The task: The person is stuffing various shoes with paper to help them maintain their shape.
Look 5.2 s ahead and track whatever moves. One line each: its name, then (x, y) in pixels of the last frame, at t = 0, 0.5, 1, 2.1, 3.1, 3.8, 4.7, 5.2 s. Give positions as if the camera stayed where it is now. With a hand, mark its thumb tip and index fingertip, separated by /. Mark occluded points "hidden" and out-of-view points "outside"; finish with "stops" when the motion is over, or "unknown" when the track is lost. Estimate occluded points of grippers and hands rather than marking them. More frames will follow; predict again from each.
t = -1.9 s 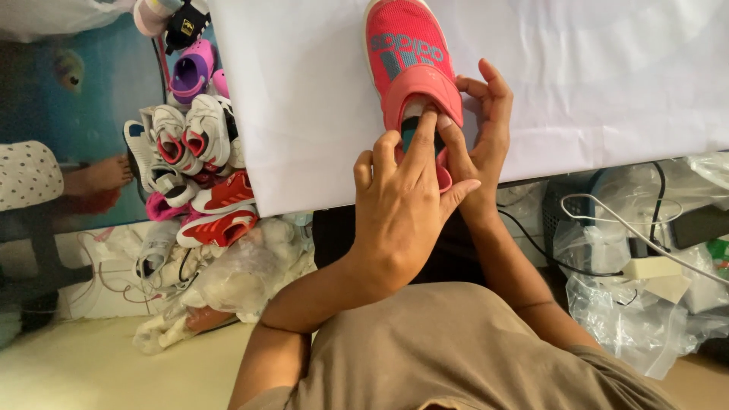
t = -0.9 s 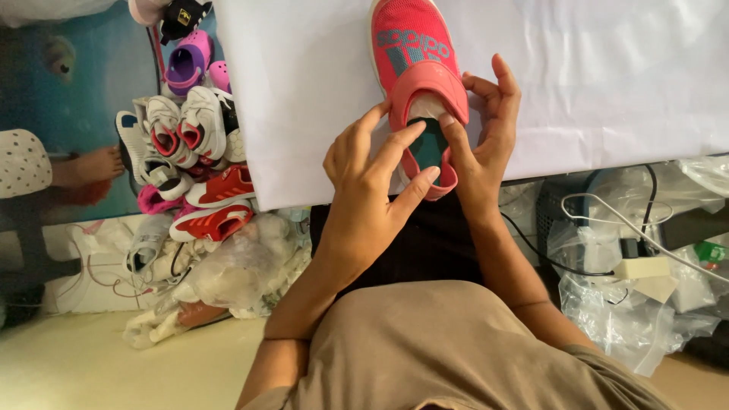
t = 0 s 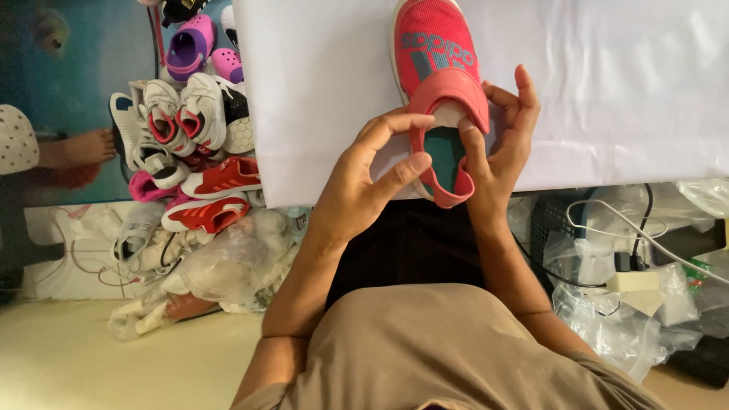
left hand: (425, 164)/(429, 124) (405, 131)/(395, 113) (410, 136)/(395, 99) (477, 193)/(456, 156) (436, 12)/outside (439, 138)/(430, 65) (435, 134)/(395, 88) (426, 140)/(395, 88)
right hand: (466, 130)/(518, 71) (466, 130)/(518, 73) (477, 144)/(522, 73) (472, 138)/(524, 73) (448, 138)/(465, 81) (450, 136)/(474, 76) (450, 129)/(495, 70) (452, 134)/(505, 72)

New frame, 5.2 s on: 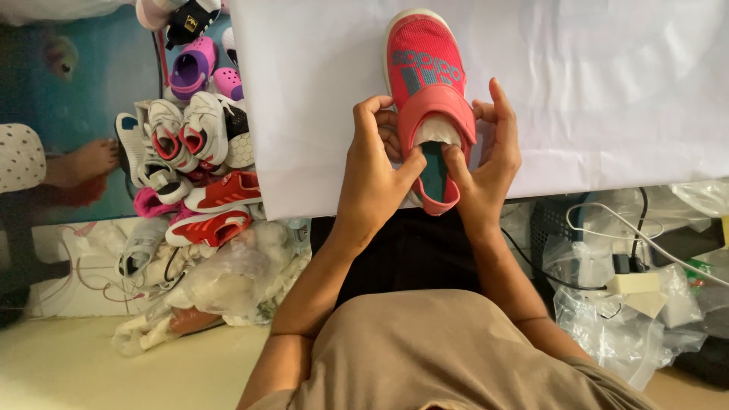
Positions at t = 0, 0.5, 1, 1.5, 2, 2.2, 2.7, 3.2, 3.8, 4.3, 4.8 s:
left hand: (420, 152)/(389, 103) (423, 152)/(414, 98) (415, 133)/(416, 76) (431, 182)/(420, 155) (459, 193)/(428, 148) (456, 195)/(427, 152) (451, 204)/(432, 162) (490, 219)/(442, 154) (494, 200)/(440, 147) (469, 193)/(423, 149) (470, 196)/(420, 151)
right hand: (445, 146)/(493, 87) (439, 152)/(487, 86) (440, 154)/(472, 91) (440, 154)/(475, 91) (440, 151)/(476, 92) stops

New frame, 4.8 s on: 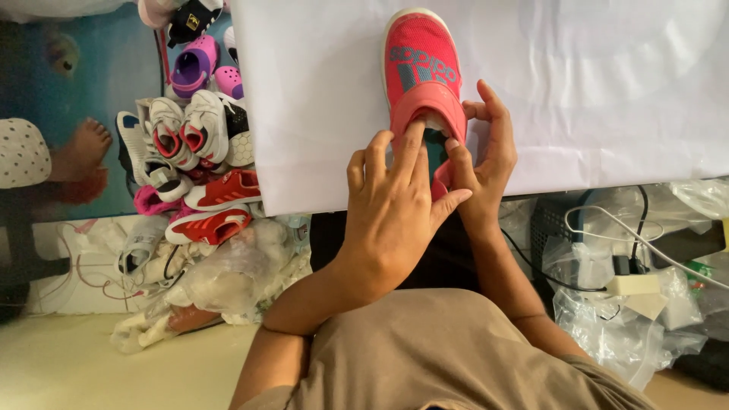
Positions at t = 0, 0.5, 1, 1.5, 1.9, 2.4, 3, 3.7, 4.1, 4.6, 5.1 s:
pink Adidas slip-on shoe: (426, 98) (428, 100) (426, 100) (427, 100) (426, 100) (425, 100) (429, 101) (429, 102) (419, 106) (413, 108) (425, 102)
left hand: (468, 191)/(417, 146) (479, 199)/(438, 138) (477, 196)/(443, 145) (473, 196)/(435, 145) (482, 195)/(445, 147) (465, 200)/(438, 156) (426, 146)/(382, 91) (427, 152)/(384, 82) (424, 160)/(390, 85) (387, 93)/(366, 35) (421, 169)/(398, 111)
right hand: (450, 146)/(479, 87) (451, 147)/(479, 87) (449, 143)/(478, 88) (448, 142)/(478, 88) (448, 144)/(478, 86) (455, 146)/(483, 85) (446, 144)/(488, 85) (431, 144)/(465, 58) (436, 128)/(418, 72) (434, 128)/(402, 63) (431, 110)/(434, 127)

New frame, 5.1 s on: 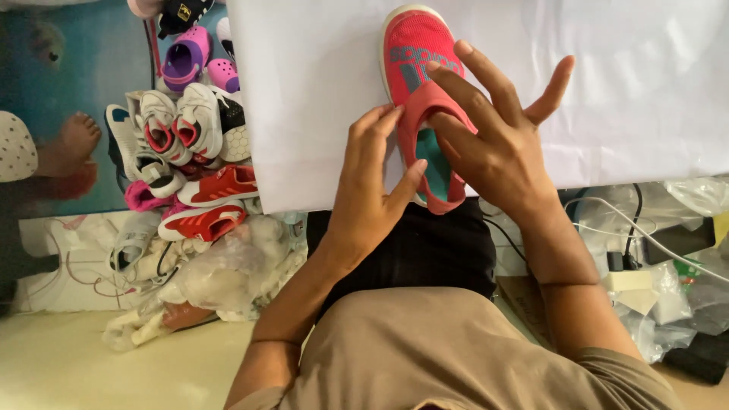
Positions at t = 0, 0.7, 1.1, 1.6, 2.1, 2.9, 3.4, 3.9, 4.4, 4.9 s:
pink Adidas slip-on shoe: (427, 99) (432, 96) (434, 93) (438, 94) (443, 96) (448, 91) (445, 96) stops
left hand: (424, 166)/(400, 108) (424, 166)/(406, 113) (425, 164)/(406, 110) (425, 163)/(406, 109) (424, 150)/(402, 97) (427, 158)/(385, 84) (428, 151)/(399, 79) (418, 153)/(391, 78) (433, 133)/(386, 75) (437, 155)/(394, 77)
right hand: (432, 107)/(436, 124) (429, 101)/(435, 114) (438, 104)/(439, 122) (452, 114)/(458, 128) (483, 118)/(481, 111) (465, 135)/(485, 102) (456, 127)/(468, 94) (437, 102)/(444, 120) (492, 102)/(498, 101) (467, 123)/(483, 92)

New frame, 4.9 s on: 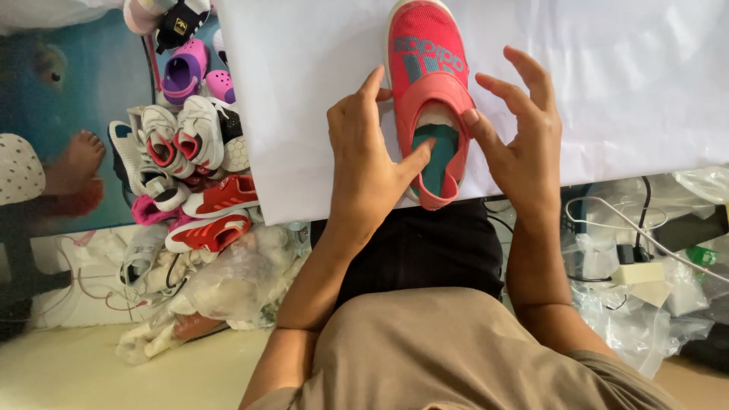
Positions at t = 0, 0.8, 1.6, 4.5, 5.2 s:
white sneaker with red lining: (162, 140) (162, 140) (162, 140) (162, 140) (164, 108)
white sneaker with red lining: (200, 133) (200, 133) (200, 133) (200, 133) (203, 106)
left hand: (430, 150)/(383, 71) (439, 124)/(462, 63) (374, 142)/(370, 115) (194, 147)/(167, 133) (216, 146)/(194, 138)
right hand: (459, 116)/(475, 84) (451, 140)/(468, 89) (430, 196)/(431, 171) (549, 54)/(569, 118) (426, 163)/(453, 64)

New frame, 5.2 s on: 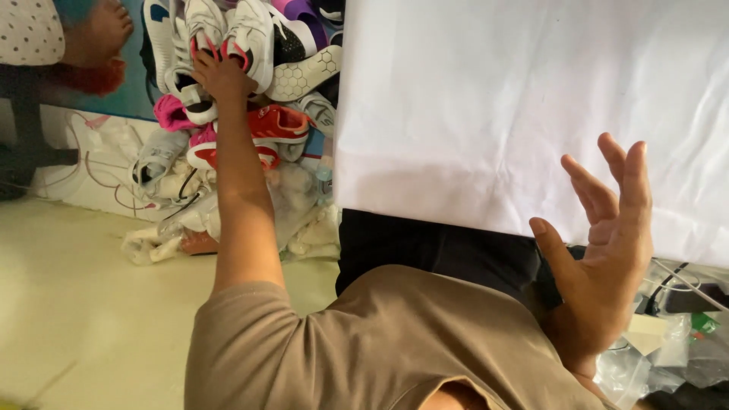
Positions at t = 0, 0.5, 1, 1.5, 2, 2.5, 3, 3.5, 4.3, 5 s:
white sneaker with red lining: (205, 32) (171, 44) (322, 67) (516, 82) (545, 113) (554, 111) (551, 117) (555, 127) (531, 118) (519, 117)
white sneaker with red lining: (249, 41) (234, 38) (487, 100) (634, 134) (692, 139) (695, 133) stops
left hand: (251, 88)/(229, 72) (258, 92)/(242, 81) (423, 167)/(409, 181) (529, 196)/(531, 187) (508, 161)/(529, 144) (491, 109)/(545, 81) (510, 76)/(547, 47) (542, 83)/(555, 71) (486, 157)/(520, 80) (463, 108)/(478, 93)
right hand: (528, 229)/(635, 150) (518, 222)/(588, 156) (557, 273)/(651, 152) (561, 186)/(724, 128) (676, 172)/outside (522, 160)/(595, 76) (517, 122)/(578, 46) (577, 113)/(580, 45) (565, 112)/(573, 50) (567, 127)/(566, 57)

